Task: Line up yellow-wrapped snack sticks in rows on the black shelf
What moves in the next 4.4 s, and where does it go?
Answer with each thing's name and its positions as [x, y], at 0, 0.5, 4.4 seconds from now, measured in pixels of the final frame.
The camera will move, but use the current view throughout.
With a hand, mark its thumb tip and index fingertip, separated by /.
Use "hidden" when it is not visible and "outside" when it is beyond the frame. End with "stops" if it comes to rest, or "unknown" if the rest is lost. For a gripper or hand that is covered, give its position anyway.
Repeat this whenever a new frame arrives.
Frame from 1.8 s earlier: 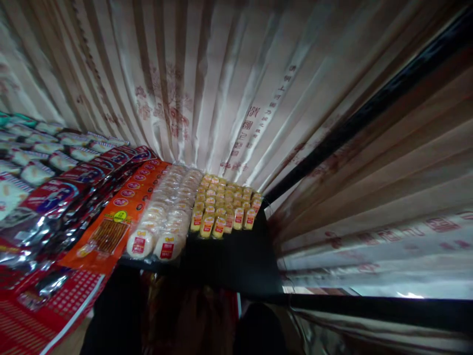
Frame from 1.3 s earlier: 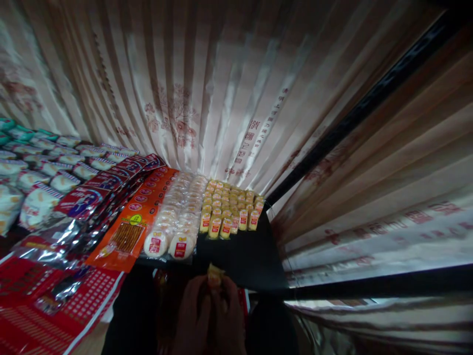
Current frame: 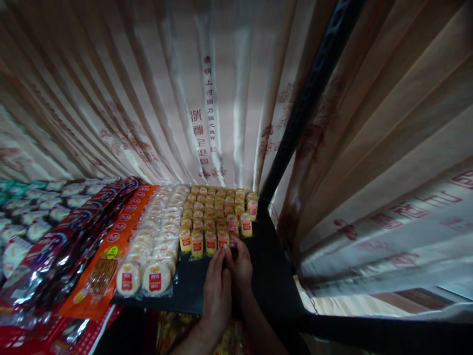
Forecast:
left hand: [225, 269]/[224, 252] [223, 267]/[223, 251] [198, 347]/[208, 338]

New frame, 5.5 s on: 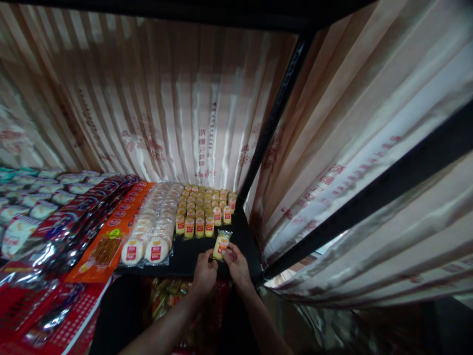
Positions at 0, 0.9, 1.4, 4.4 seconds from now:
yellow-wrapped snack stick: [221, 246] [221, 224] [220, 223] [217, 223]
left hand: [214, 261]/[214, 251] [218, 253]/[220, 235] [215, 247]/[218, 231] [177, 300]/[181, 282]
right hand: [222, 249]/[224, 244] [224, 228]/[224, 221] [222, 230]/[223, 221] [191, 303]/[187, 294]

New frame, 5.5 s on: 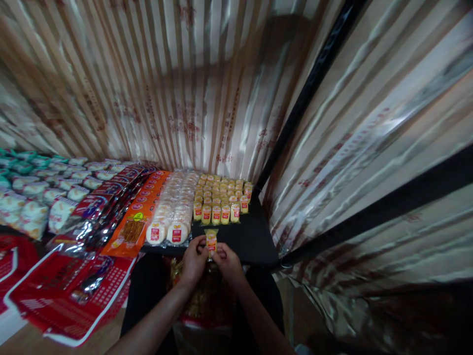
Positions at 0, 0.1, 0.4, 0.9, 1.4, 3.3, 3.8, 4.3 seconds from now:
yellow-wrapped snack stick: [211, 243] [208, 237] [202, 222] [199, 219] stops
left hand: [206, 247]/[205, 238] [203, 242]/[202, 232] [199, 242]/[199, 229] [203, 236]/[202, 224] [202, 234]/[203, 224] [182, 267]/[185, 266] [186, 274]/[190, 273] [195, 282]/[202, 278]
right hand: [210, 250]/[210, 248] [208, 244]/[209, 243] [202, 230]/[203, 230] [201, 225]/[201, 224] [204, 227]/[201, 224] unknown

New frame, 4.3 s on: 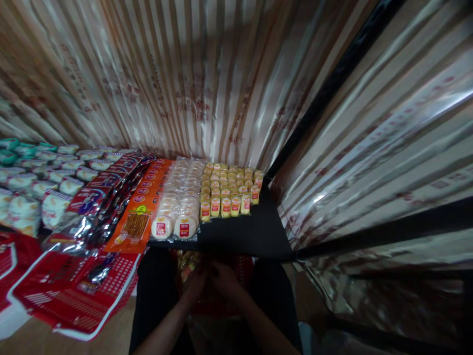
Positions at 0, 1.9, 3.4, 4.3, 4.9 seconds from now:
yellow-wrapped snack stick: hidden [220, 238] [217, 214] stops
right hand: [211, 274]/[205, 270] [221, 246]/[217, 240] [221, 222]/[222, 215] [223, 224]/[217, 214] [214, 268]/[206, 261]

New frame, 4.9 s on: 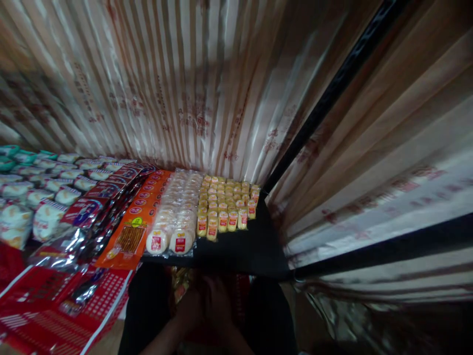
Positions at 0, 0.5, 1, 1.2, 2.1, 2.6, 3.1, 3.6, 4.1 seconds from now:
yellow-wrapped snack stick: hidden hidden hidden hidden [201, 259] [204, 260] [197, 265] [216, 264] [230, 239]

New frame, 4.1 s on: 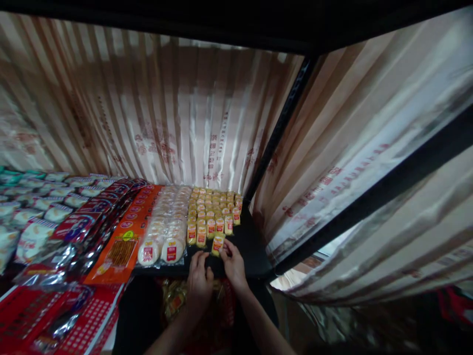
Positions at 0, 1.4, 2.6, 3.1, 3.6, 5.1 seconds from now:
yellow-wrapped snack stick: [218, 245] [210, 234] stops
left hand: [207, 268]/[209, 254] [204, 259]/[209, 244] [176, 307]/[175, 297] [178, 306]/[176, 295] [179, 293]/[181, 279] [224, 253]/[226, 244]
right hand: [221, 248]/[221, 241] [215, 239]/[216, 235] [182, 301]/[175, 293] unknown

